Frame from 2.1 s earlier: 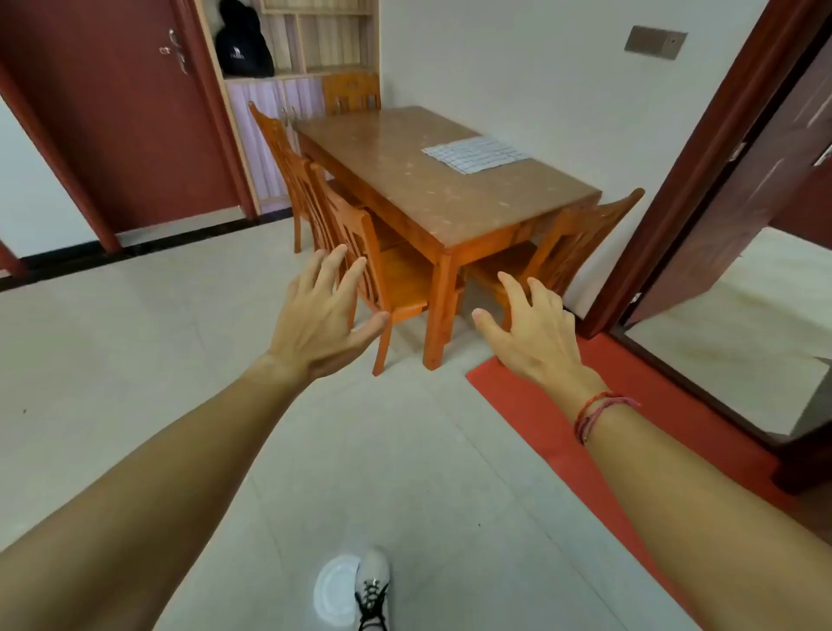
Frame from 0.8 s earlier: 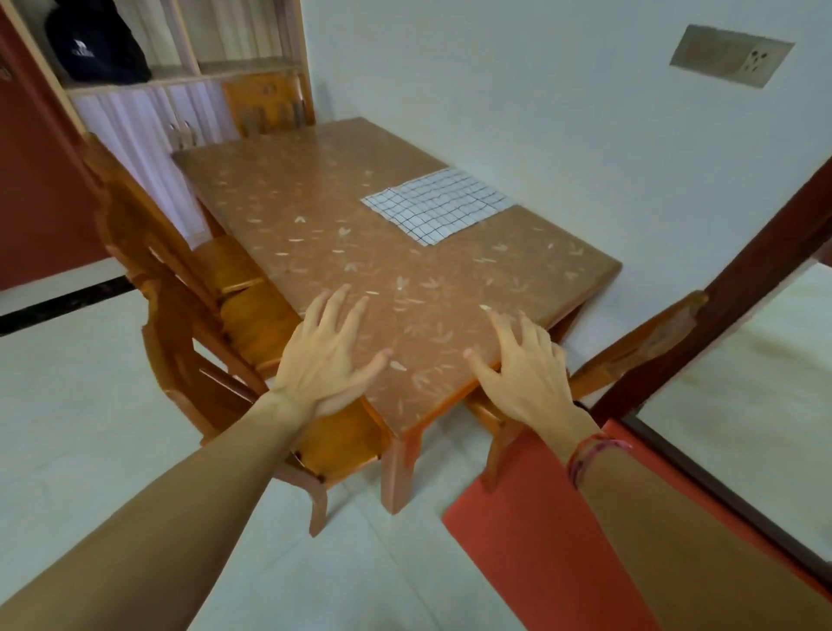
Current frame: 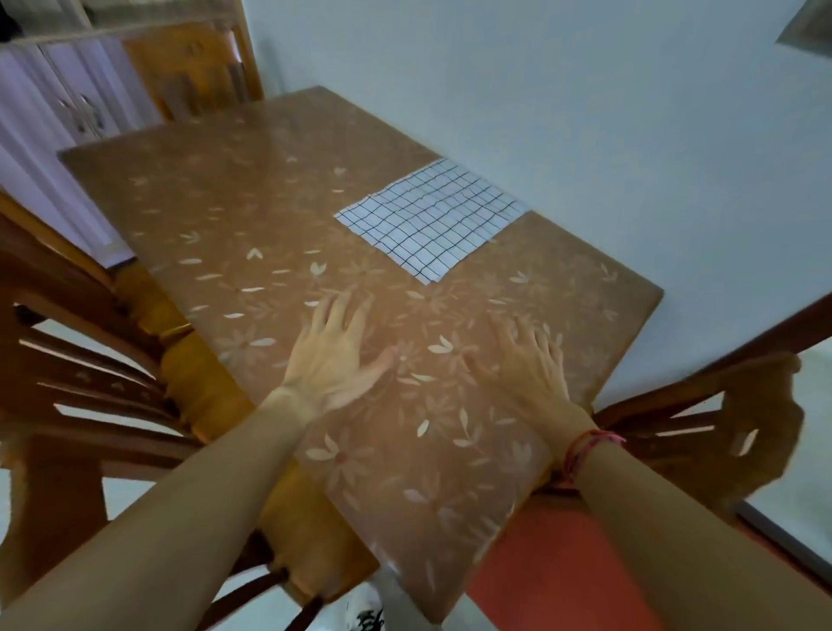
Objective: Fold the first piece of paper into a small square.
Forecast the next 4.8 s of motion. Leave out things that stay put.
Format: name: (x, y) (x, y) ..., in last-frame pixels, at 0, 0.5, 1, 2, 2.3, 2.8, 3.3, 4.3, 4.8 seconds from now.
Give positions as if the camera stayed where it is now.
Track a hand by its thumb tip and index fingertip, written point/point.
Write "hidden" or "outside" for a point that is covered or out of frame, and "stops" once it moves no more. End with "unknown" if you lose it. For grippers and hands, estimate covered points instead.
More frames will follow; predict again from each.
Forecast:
white grid-patterned paper: (433, 217) (433, 217) (433, 217) (430, 225) (429, 230) (425, 275) (438, 327) (444, 380) (448, 362)
left hand: (396, 345)/(368, 297) (396, 281)/(376, 251) (412, 268)/(397, 246) (414, 267)/(411, 270) (415, 273)/(411, 279) (424, 313)/(419, 322) (345, 383)/(357, 347) (348, 388)/(347, 390) (402, 384)/(407, 363)
right hand: (469, 347)/(490, 308) (463, 277)/(482, 249) (444, 268)/(457, 248) (441, 270)/(444, 261) (431, 308)/(440, 262) (465, 344)/(456, 307) (501, 386)/(474, 363) (525, 421)/(538, 434) (520, 364)/(523, 374)

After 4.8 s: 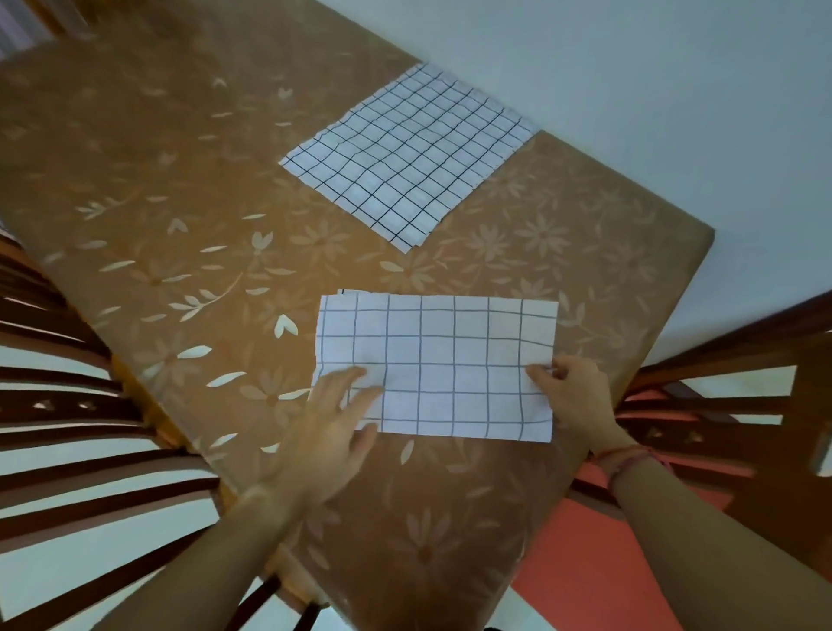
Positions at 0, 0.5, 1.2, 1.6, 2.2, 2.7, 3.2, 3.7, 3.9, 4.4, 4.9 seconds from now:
white grid-patterned paper: (435, 366) (428, 360) (429, 365) (429, 368) (430, 369) (433, 363) (434, 361) (445, 374) (432, 376) (440, 416) (407, 462)
left hand: (369, 421)/(375, 388) (400, 469)/(411, 440) (405, 474)/(402, 429) (351, 465)/(336, 414) (354, 452)/(346, 410) (427, 406)/(429, 361) (422, 407)/(425, 363) (439, 442)/(443, 374) (450, 482)/(443, 402) (401, 451)/(443, 410) (353, 492)/(400, 461)
right hand: (531, 365)/(535, 380) (492, 398)/(510, 372) (408, 472)/(416, 427) (429, 480)/(452, 424) (507, 444)/(527, 423) (538, 359)/(534, 365) (514, 350)/(524, 359) (529, 384)/(533, 387) (520, 410)/(520, 406) (519, 493)/(499, 441) (485, 468)/(485, 436)

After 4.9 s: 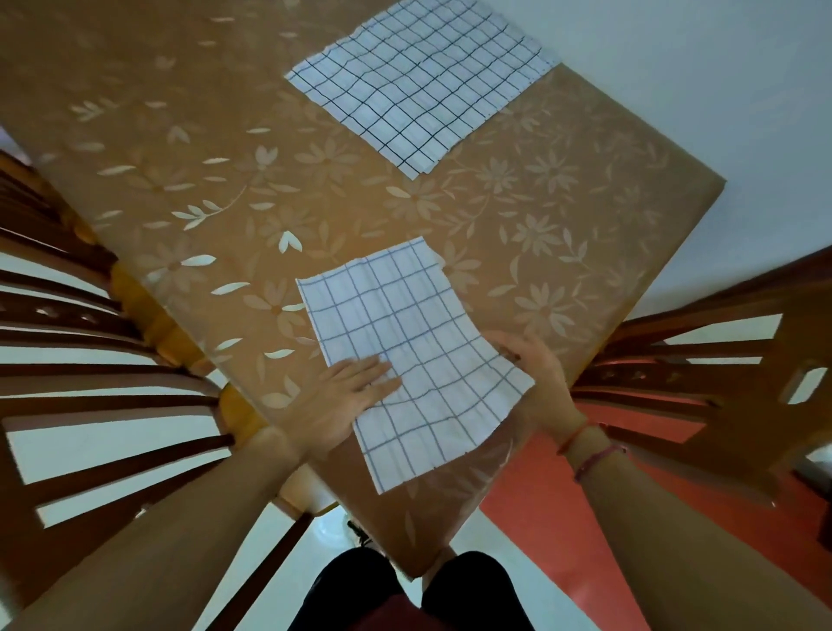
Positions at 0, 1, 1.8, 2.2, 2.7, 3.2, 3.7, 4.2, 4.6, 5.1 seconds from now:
white grid-patterned paper: (407, 360) (370, 315) (361, 309) (360, 309) (361, 309) (362, 312) (362, 312) (366, 310) (366, 308) (412, 298)
left hand: (353, 397)/(399, 370) (298, 356)/(302, 367) (316, 367)/(312, 349) (343, 401)/(339, 365) (324, 405)/(318, 370) (319, 407)/(315, 370) (317, 398)/(316, 368) (317, 399)/(319, 370) (317, 395)/(318, 369) (363, 370)/(359, 322)
right hand: (480, 375)/(481, 349) (419, 312)/(425, 305) (423, 314)/(437, 298) (357, 397)/(365, 354) (324, 406)/(329, 363) (407, 396)/(432, 348) (420, 364)/(429, 338) (428, 284)/(431, 300) (412, 287)/(413, 296) (455, 317)/(460, 312)

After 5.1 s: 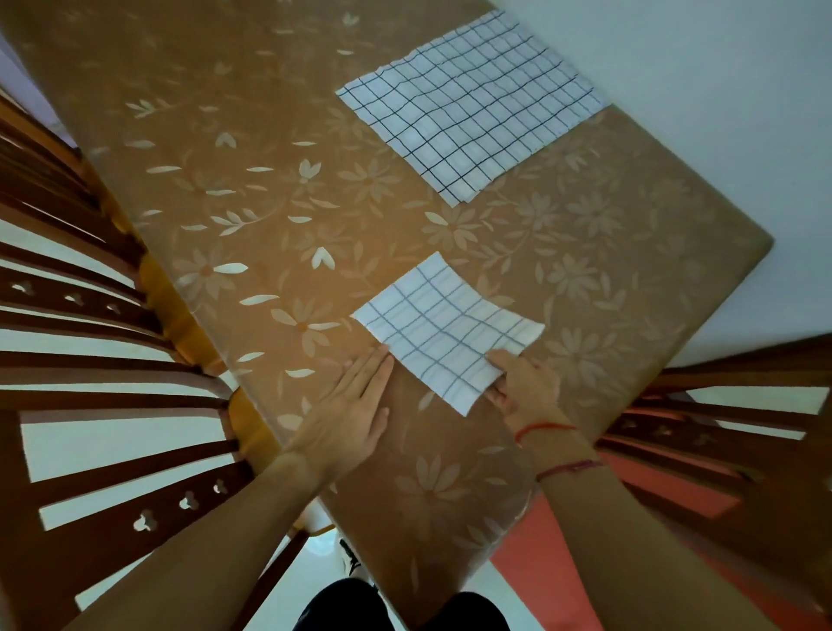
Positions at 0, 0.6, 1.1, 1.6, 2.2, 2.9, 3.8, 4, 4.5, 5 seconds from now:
white grid-patterned paper: (445, 333) (432, 369) (416, 394) (412, 377) (409, 361) (412, 358) (410, 361) (410, 359) (420, 338) (440, 375)
left hand: (386, 402)/(388, 352) (379, 422)/(399, 377) (370, 437)/(372, 399) (349, 418)/(358, 407) (349, 372)/(343, 347) (354, 375)/(349, 335) (356, 379)/(347, 338) (356, 378)/(348, 337) (369, 376)/(371, 327) (403, 417)/(411, 378)
right hand: (486, 357)/(492, 353) (481, 443)/(474, 416) (478, 427)/(478, 425) (472, 410)/(472, 406) (459, 363)/(467, 358) (363, 369)/(375, 329) (442, 349)/(425, 311) (433, 353)/(405, 321) (448, 330)/(455, 340) (453, 396)/(445, 390)

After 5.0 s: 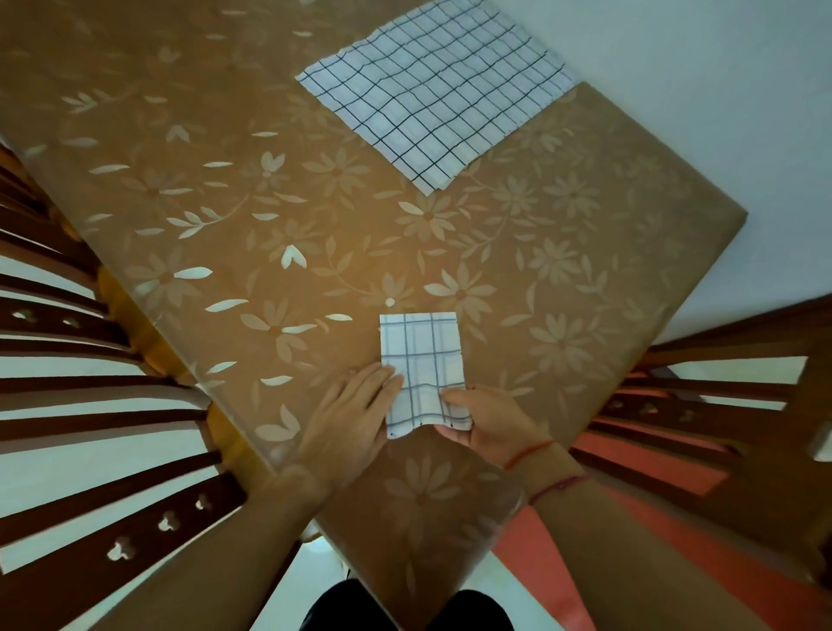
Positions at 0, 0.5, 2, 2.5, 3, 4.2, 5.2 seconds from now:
white grid-patterned paper: (424, 372) (420, 385) (403, 358) (416, 357) (401, 361) (492, 367) (542, 351)
left hand: (388, 419)/(394, 377) (383, 434)/(389, 399) (374, 372)/(372, 345) (372, 381)/(369, 342) (373, 382)/(370, 345) (454, 349)/(455, 337) (511, 323)/(520, 315)
right hand: (438, 393)/(430, 387) (437, 474)/(449, 398) (416, 344)/(421, 316) (383, 365)/(381, 327) (419, 365)/(428, 325) (530, 379)/(534, 374) (570, 368)/(574, 369)

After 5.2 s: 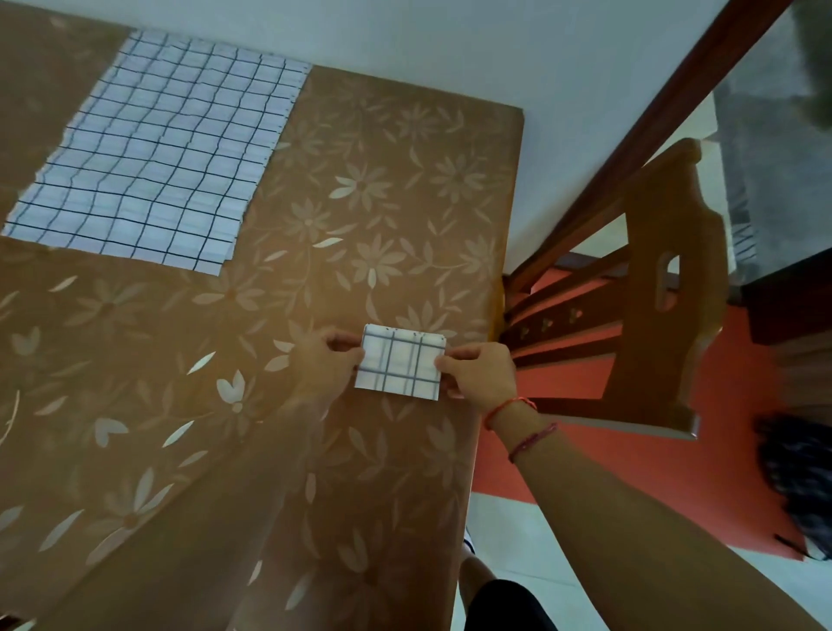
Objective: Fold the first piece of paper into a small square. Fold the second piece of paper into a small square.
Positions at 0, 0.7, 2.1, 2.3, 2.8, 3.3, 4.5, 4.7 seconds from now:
white grid-patterned paper: (400, 363) (384, 353) (378, 350) stops
left hand: (360, 354)/(361, 343) (345, 344)/(350, 332) (344, 365)/(353, 326) (344, 364)/(354, 326) (313, 339)/(333, 332) (326, 348)/(344, 343) (142, 355)/(130, 335) (108, 351)/(81, 323)
right hand: (436, 360)/(440, 358) (419, 353)/(424, 351) (409, 362)/(414, 323) (407, 362)/(414, 323) (447, 330)/(426, 348) (437, 331)/(415, 339) (264, 314)/(270, 280) (233, 296)/(230, 263)

